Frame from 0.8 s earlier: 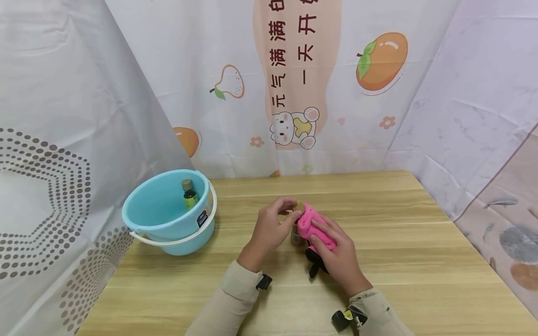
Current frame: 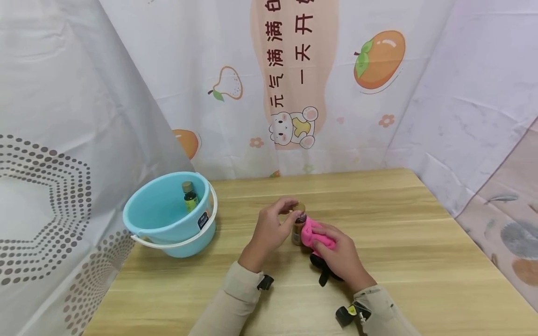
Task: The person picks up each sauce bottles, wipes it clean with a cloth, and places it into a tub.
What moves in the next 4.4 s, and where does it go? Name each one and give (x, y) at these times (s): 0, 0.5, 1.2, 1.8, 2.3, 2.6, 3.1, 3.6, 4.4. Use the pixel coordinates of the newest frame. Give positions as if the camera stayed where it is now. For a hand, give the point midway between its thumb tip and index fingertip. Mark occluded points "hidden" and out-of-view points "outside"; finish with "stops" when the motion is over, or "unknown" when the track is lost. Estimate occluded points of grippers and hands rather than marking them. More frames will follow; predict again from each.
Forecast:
amber sauce bottle with gold cap: (298, 227) (297, 229) (295, 227) (288, 221) (264, 205) (245, 194) (219, 180) (203, 174) (188, 180)
left hand: (298, 208) (298, 209) (298, 211) (287, 203) (262, 183) (241, 170) (212, 155) (192, 143) (179, 153)

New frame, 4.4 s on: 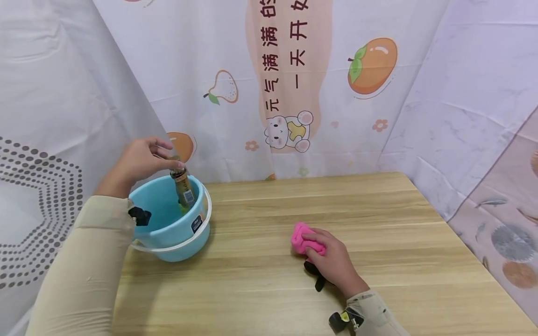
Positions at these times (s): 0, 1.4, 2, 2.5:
amber sauce bottle with gold cap: (182, 183) (191, 199) stops
pink cloth: (307, 240) (306, 240) (307, 240) (326, 225)
left hand: (173, 155) (180, 193) stops
right hand: (302, 244) (300, 244) (301, 244) (322, 231)

